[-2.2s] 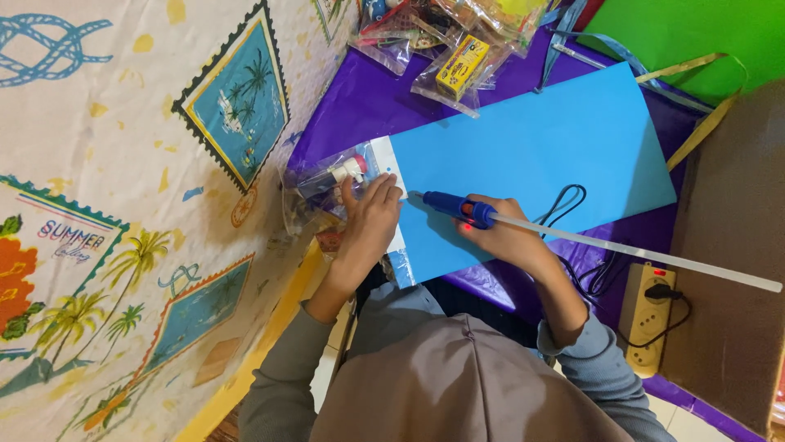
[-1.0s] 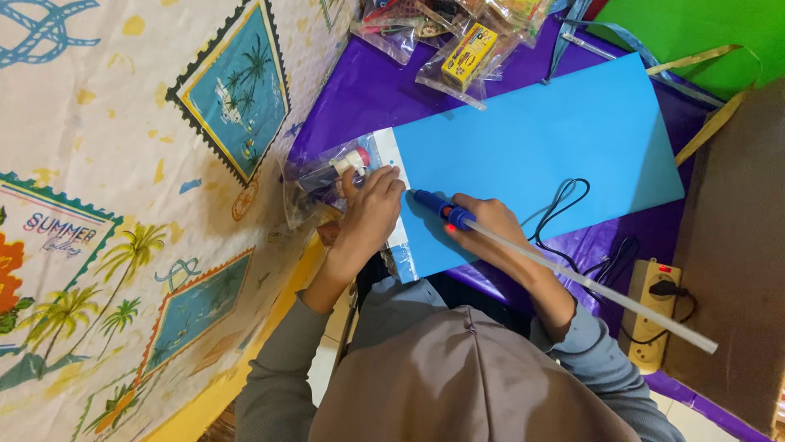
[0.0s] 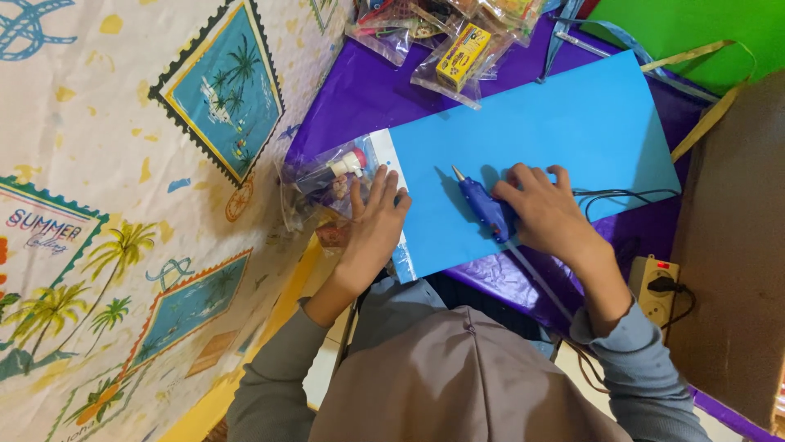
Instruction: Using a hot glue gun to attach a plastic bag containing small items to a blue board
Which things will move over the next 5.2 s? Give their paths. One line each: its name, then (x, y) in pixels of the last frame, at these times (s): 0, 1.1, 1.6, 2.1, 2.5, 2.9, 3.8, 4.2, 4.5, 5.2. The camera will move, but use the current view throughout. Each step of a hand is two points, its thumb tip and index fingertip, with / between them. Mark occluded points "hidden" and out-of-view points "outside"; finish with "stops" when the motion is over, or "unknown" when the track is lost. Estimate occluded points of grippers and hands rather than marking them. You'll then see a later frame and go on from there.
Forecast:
blue hot glue gun: (487, 209) (511, 210) stops
left hand: (388, 204)/(404, 191) (403, 208)/(404, 193) (401, 211)/(399, 191) (402, 209)/(400, 189) (406, 206)/(404, 183) (410, 235)/(413, 215) (387, 214)/(382, 193) (398, 214)/(392, 189) (421, 217)/(420, 199) (536, 232)/(528, 233)
right hand: (530, 223)/(501, 198) (425, 198)/(406, 171) (434, 206)/(425, 170) (423, 232)/(408, 195) (434, 233)/(424, 197) (428, 213)/(415, 186) (393, 185)/(397, 193) (423, 200)/(424, 203) (441, 224)/(443, 222) (635, 268)/(648, 268)

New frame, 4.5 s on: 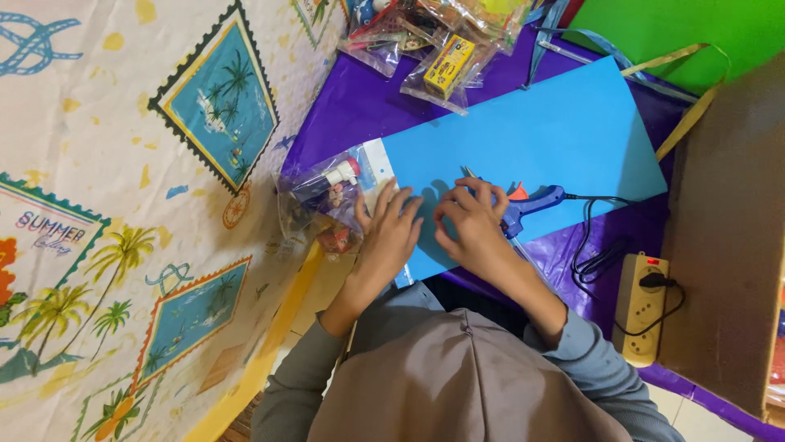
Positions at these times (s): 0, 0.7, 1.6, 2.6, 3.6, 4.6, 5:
left hand: (421, 218)/(419, 201) (533, 228)/(525, 229) outside (767, 325)/outside outside outside outside
right hand: (441, 224)/(443, 222) (631, 260)/(643, 259) outside outside outside outside outside

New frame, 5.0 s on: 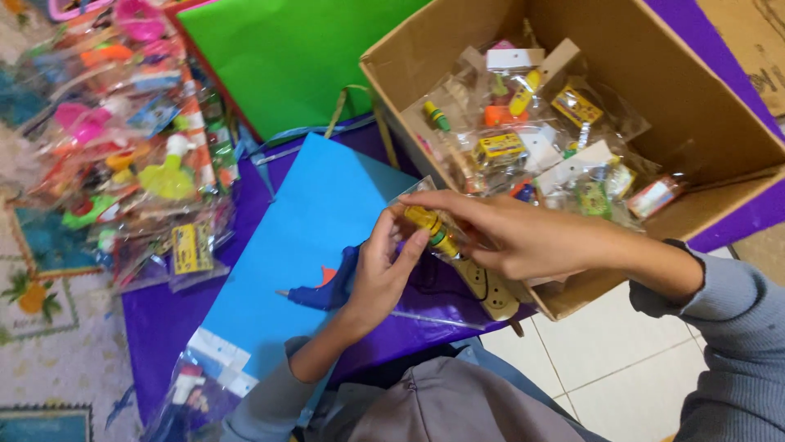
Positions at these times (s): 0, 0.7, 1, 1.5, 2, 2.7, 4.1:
blue hot glue gun: (331, 287) (331, 287) (331, 287) (331, 287) (331, 287) (331, 287) (315, 282)
clear bag with yellow and green toy: (432, 230) (282, 296) (245, 336) (151, 394) (115, 417) (183, 407) (219, 390)
left hand: (425, 234)/(421, 204) (284, 299)/(272, 276) (243, 342)/(235, 317) (169, 384)/(147, 389) outside/(79, 438) (146, 389)/(156, 380) (190, 373)/(197, 369)
right hand: (474, 254)/(408, 204) (307, 278)/(298, 286) (263, 305)/(264, 309) (178, 358)/(177, 374) (133, 398)/(99, 400) (268, 286)/(246, 281) (324, 283)/(282, 283)

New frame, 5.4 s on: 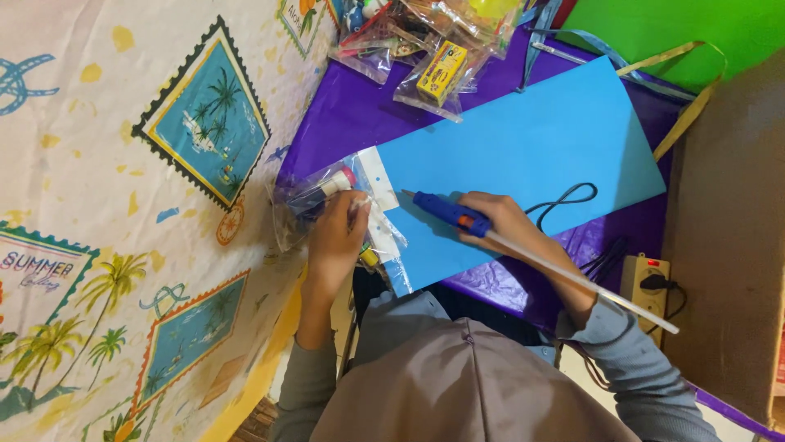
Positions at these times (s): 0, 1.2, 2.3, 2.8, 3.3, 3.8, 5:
blue hot glue gun: (454, 215) (425, 211) (422, 210) (422, 209) (425, 210) (426, 216) (418, 219)
left hand: (367, 208)/(363, 200) (368, 215)/(362, 195) (376, 220)/(369, 201) stops
right hand: (456, 233)/(457, 216) (430, 234)/(440, 211) (430, 232)/(437, 208) (431, 232)/(438, 209) (431, 233)/(438, 209) stops

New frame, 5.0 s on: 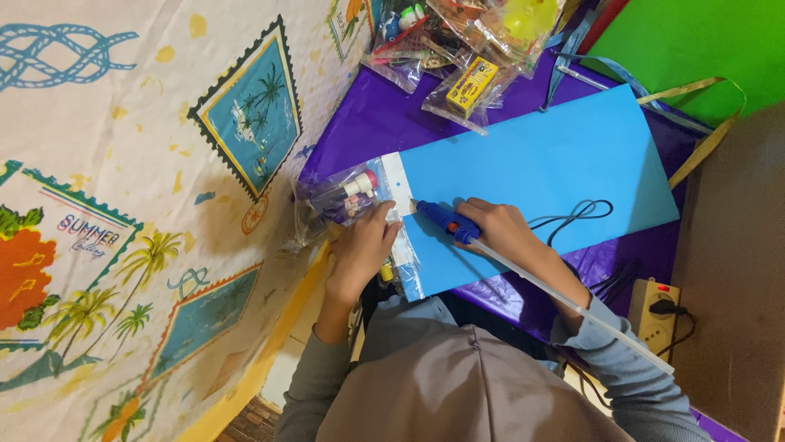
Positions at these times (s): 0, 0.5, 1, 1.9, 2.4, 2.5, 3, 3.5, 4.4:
right hand: (452, 244)/(459, 219) (451, 243)/(457, 218) (451, 244)/(456, 220) (456, 237)/(456, 228) (465, 232)/(455, 224) (464, 234)/(455, 224) (462, 234)/(455, 224) (462, 241)/(455, 224) (442, 233)/(465, 230)

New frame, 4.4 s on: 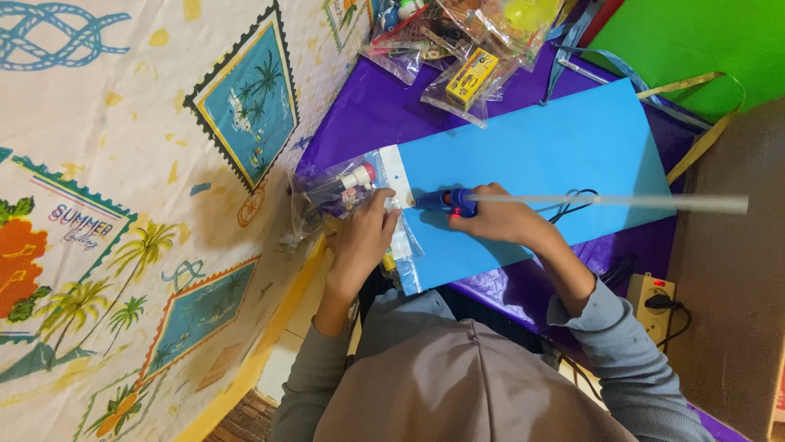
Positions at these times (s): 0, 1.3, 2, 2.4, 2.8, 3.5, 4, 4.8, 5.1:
blue hot glue gun: (449, 201) (466, 194) stops
clear bag with yellow and green toy: (397, 246) (406, 232) stops
left hand: (397, 213)/(392, 196) (405, 191)/(405, 187) (404, 194)/(406, 192) (407, 197)/(406, 191) (411, 202)/(406, 190) (414, 207)/(407, 193) (415, 208)/(407, 191) (420, 212)/(412, 191) (424, 253)/(413, 211)
right hand: (443, 226)/(467, 224) (464, 206)/(478, 218) (462, 212)/(473, 224) (459, 210)/(472, 225) stops

